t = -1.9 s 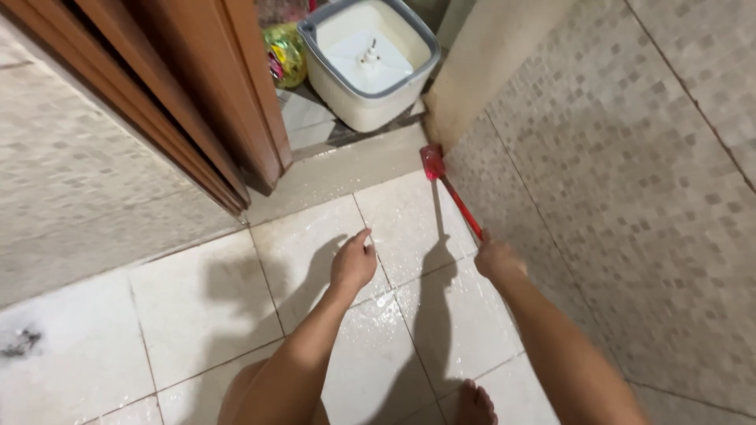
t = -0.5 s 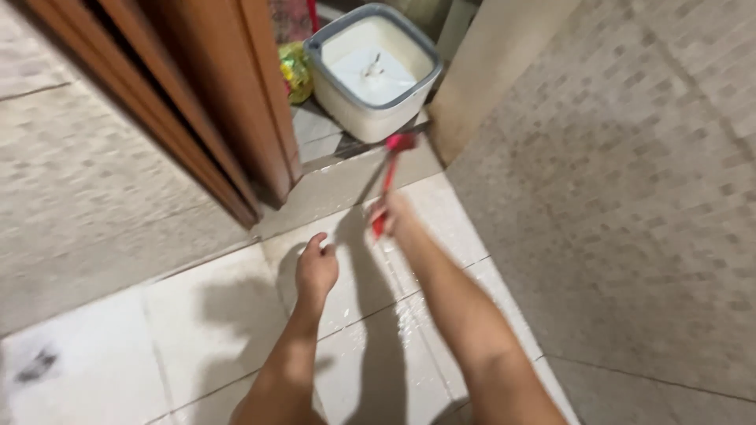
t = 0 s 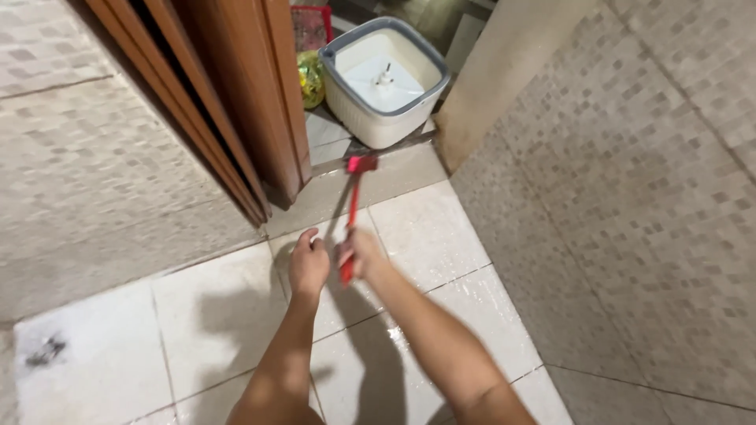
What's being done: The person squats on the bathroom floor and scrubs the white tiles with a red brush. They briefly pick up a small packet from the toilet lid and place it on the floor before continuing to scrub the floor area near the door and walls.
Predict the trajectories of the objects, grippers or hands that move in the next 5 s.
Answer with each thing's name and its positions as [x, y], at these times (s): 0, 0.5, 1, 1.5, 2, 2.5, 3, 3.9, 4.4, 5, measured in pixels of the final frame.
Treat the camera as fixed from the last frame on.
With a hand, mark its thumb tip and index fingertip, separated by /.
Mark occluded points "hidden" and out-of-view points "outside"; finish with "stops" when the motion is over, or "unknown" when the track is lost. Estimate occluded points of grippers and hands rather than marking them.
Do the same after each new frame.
red long-handled scrub brush: [353, 210] [366, 210] [370, 215] [376, 213] [404, 195] [471, 211] [465, 193] [466, 192] [390, 214] [413, 198]
left hand: [316, 239]/[315, 230] [303, 239]/[302, 230] [313, 239]/[310, 230] [323, 241]/[321, 231] [331, 244]/[329, 233] [364, 236]/[359, 226] [357, 235]/[353, 226] [358, 239]/[355, 230] [372, 249]/[386, 223] [423, 191]/[415, 202]
right hand: [347, 226]/[350, 239] [362, 224]/[361, 219] [367, 236]/[367, 234] [380, 230]/[374, 232] [399, 213]/[393, 222] [498, 258]/[493, 234] [485, 233]/[484, 210] [491, 225]/[489, 205] [411, 251]/[412, 229] [462, 184]/[454, 196]

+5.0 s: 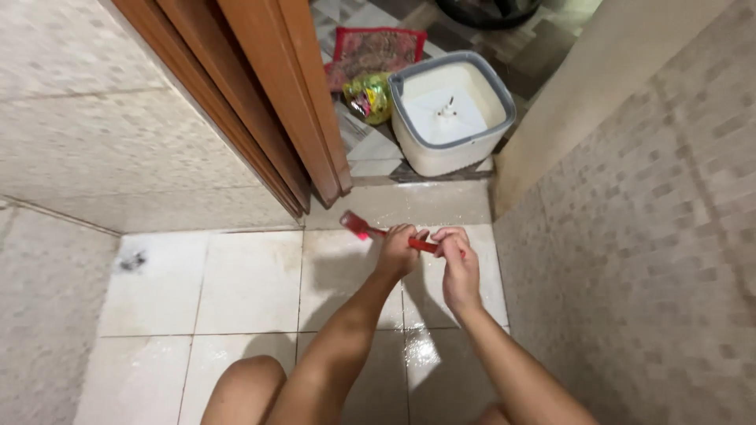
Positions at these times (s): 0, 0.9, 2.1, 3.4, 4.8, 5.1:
red long-handled scrub brush: [402, 238] [424, 194] [414, 181] [379, 200] [357, 235] [319, 248]
left hand: [425, 234]/[414, 241] [456, 209]/[463, 199] [442, 188]/[447, 182] [407, 203]/[404, 205] [386, 245]/[371, 254] [350, 263]/[340, 266]
right hand: [436, 241]/[430, 249] [503, 201]/[495, 215] [481, 176]/[475, 193] [446, 198]/[436, 205] [374, 267]/[386, 274] [307, 300]/[309, 307]

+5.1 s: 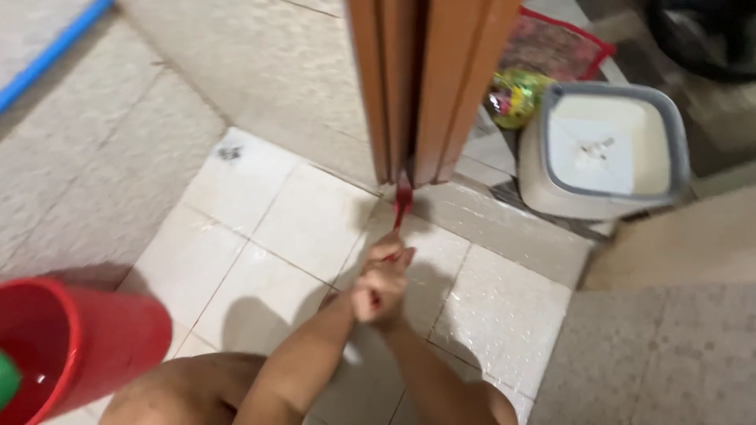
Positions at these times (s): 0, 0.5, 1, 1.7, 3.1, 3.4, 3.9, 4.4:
red long-handled scrub brush: [395, 234] [377, 224] [345, 250] [346, 233] [343, 236] [365, 210] [370, 213] [365, 219]
left hand: [415, 259]/[404, 257] [392, 243]/[377, 244] [368, 274]/[348, 277] [357, 257]/[351, 245] [352, 263]/[351, 252] [381, 243]/[379, 247] [378, 236]/[365, 238] [365, 252]/[365, 243]
right hand: [363, 283]/[362, 290] [351, 263]/[353, 275] [306, 293]/[317, 308] [303, 283]/[309, 290] [312, 296]/[319, 305] [339, 254]/[345, 263] [351, 259]/[353, 253] [332, 261]/[336, 273]

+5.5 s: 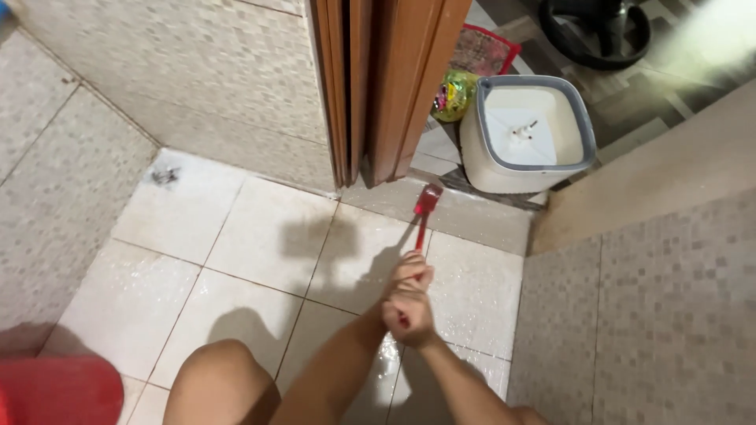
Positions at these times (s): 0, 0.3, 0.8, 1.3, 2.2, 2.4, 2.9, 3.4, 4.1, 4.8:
red long-handled scrub brush: [418, 246] [340, 256] [402, 238] [416, 271] [484, 249] [457, 234] [460, 232] [457, 229] [407, 232] [335, 235]
left hand: [427, 270]/[419, 278] [366, 274]/[358, 275] [405, 261]/[391, 269] [423, 307]/[411, 312] [518, 265]/[508, 259] [488, 251]/[484, 248] [486, 243]/[483, 245] [488, 237]/[482, 239] [434, 239]/[435, 240] [373, 245]/[369, 247]
right hand: [392, 306]/[398, 318] [322, 317]/[333, 326] [372, 295]/[380, 303] [376, 341]/[374, 345] [588, 258]/[576, 277] [548, 248]/[539, 258] [553, 240]/[544, 252] [546, 232]/[539, 248] [490, 232]/[479, 234] [413, 241]/[402, 249]

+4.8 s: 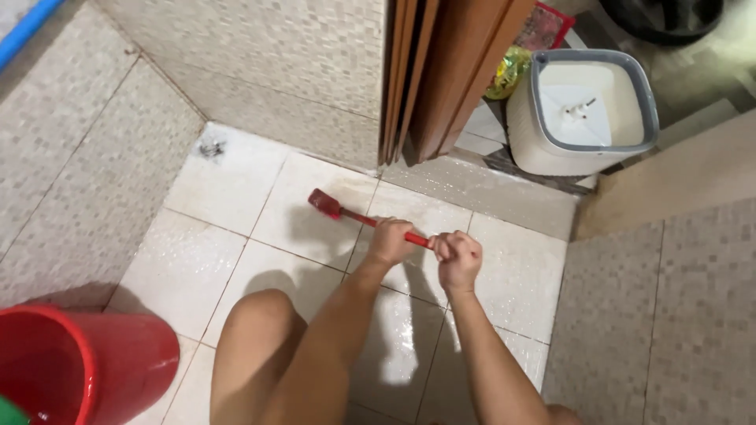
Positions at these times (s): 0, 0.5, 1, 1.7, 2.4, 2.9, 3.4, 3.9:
red long-handled scrub brush: [384, 227] [391, 243] [469, 257] [468, 303] [429, 308] [526, 341] [483, 285] [481, 267]
left hand: [422, 238]/[418, 239] [433, 249]/[435, 249] [505, 266]/[507, 265] [502, 315]/[502, 313] [477, 320]/[474, 320] [543, 372]/[533, 371] [481, 325]/[472, 321] [486, 301]/[476, 298]
right hand: [468, 237]/[456, 245] [487, 245]/[478, 251] [590, 253]/[581, 268] [590, 321]/[581, 333] [550, 325]/[543, 334] outside [450, 361]/[459, 370] [462, 329]/[467, 337]

